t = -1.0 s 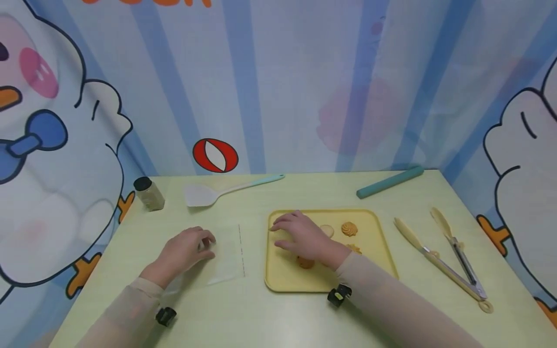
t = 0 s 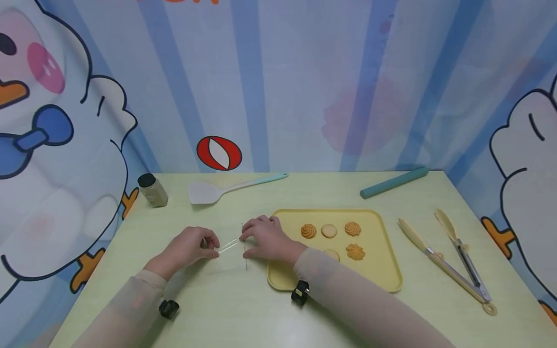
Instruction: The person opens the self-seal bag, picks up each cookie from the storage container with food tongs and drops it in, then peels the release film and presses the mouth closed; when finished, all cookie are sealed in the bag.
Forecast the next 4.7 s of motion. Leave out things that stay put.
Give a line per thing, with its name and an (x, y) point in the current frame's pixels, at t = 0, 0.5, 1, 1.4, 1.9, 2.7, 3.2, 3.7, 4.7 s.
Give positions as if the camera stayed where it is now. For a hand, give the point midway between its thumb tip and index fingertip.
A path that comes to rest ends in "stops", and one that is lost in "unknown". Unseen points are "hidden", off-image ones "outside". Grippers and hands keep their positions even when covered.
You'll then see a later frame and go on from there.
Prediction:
left hand: (223, 245) (220, 243) (215, 235) (211, 234) (216, 235) (217, 237) (218, 238) stops
right hand: (244, 242) (244, 242) (245, 243) (245, 242) (250, 238) (325, 230) (384, 230) (430, 237) (441, 253)

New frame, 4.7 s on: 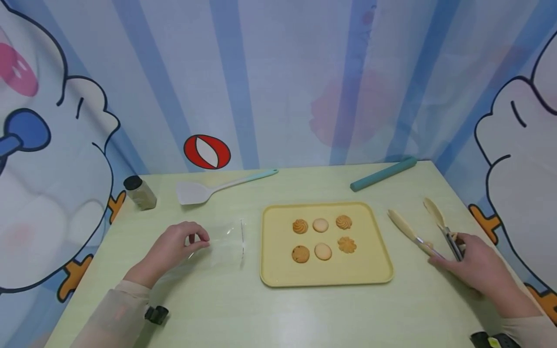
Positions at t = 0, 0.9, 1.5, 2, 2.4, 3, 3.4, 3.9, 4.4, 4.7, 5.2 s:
yellow-tipped food tongs: (438, 242) (428, 228) (393, 222) (357, 225) (345, 228) (337, 227) (323, 228) (295, 235) (273, 238) (260, 239) (251, 241)
golden swirl cookie: (300, 226) (300, 226) (300, 226) (300, 226) (300, 226) (296, 226) (279, 227) (251, 238) (231, 244) (219, 245) (211, 249)
right hand: (431, 242) (421, 226) (388, 219) (353, 222) (343, 222) (337, 222) (324, 222) (297, 229) (275, 231) (262, 231) (256, 232)

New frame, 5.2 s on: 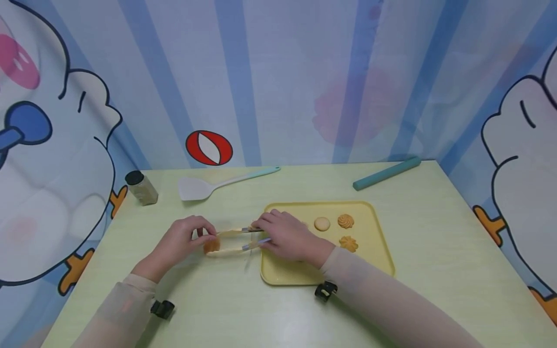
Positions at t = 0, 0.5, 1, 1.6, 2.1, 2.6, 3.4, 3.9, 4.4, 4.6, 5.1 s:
yellow-tipped food tongs: (252, 239) (279, 235) (331, 227) (364, 226) (363, 219) (363, 220) (333, 229) (299, 233) (277, 236) (269, 236) (261, 236)
pale round cookie: (322, 223) (322, 223) (322, 223) (322, 223) (322, 223) (322, 224) (289, 231) (257, 239) (237, 244) (229, 243) (223, 237)
right hand: (257, 230) (284, 229) (332, 223) (363, 222) (361, 214) (361, 215) (333, 223) (303, 228) (282, 230) (275, 229) (265, 229)

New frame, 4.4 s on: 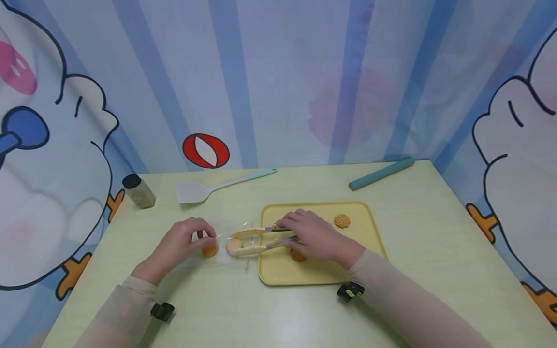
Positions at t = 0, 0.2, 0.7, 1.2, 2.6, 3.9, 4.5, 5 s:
yellow-tipped food tongs: (274, 237) (266, 237) (258, 237) (263, 236) (378, 225) (383, 230) (359, 226) (325, 228)
pale round cookie: (234, 246) (227, 245) (220, 239) stops
golden scalloped cookie: (342, 221) (342, 221) (342, 221) (342, 221) (342, 221) (341, 221) (316, 221) (282, 228)
right hand: (279, 230) (271, 230) (262, 229) (269, 230) (376, 223) (381, 227) (359, 224) (326, 224)

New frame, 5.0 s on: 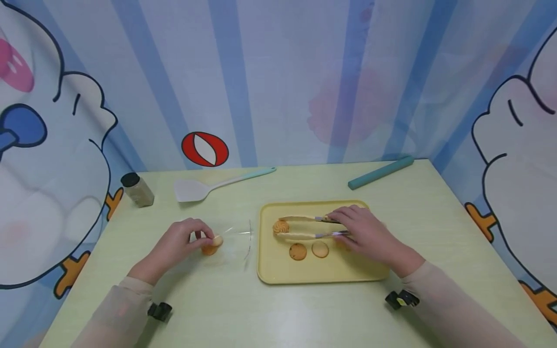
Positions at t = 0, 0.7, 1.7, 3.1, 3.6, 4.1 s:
yellow-tipped food tongs: (324, 227) (282, 234) (259, 240) (337, 238) stops
golden scalloped cookie: (281, 227) (240, 241) (218, 244) stops
right hand: (325, 223) (286, 228) (266, 233) (339, 232) stops

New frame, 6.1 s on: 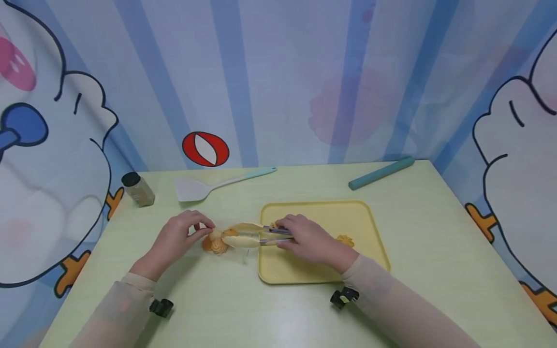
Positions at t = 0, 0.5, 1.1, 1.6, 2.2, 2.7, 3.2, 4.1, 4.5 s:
yellow-tipped food tongs: (269, 236) (259, 235) (272, 240) (299, 236) (346, 237) (365, 245) (364, 245) (346, 242) (326, 242)
pale round cookie: (321, 249) (321, 249) (321, 249) (321, 249) (321, 249) (321, 249) (320, 249) (301, 242) (280, 240)
right hand: (275, 230) (266, 230) (278, 234) (304, 231) (349, 231) (364, 240) (363, 238) (347, 237) (328, 237)

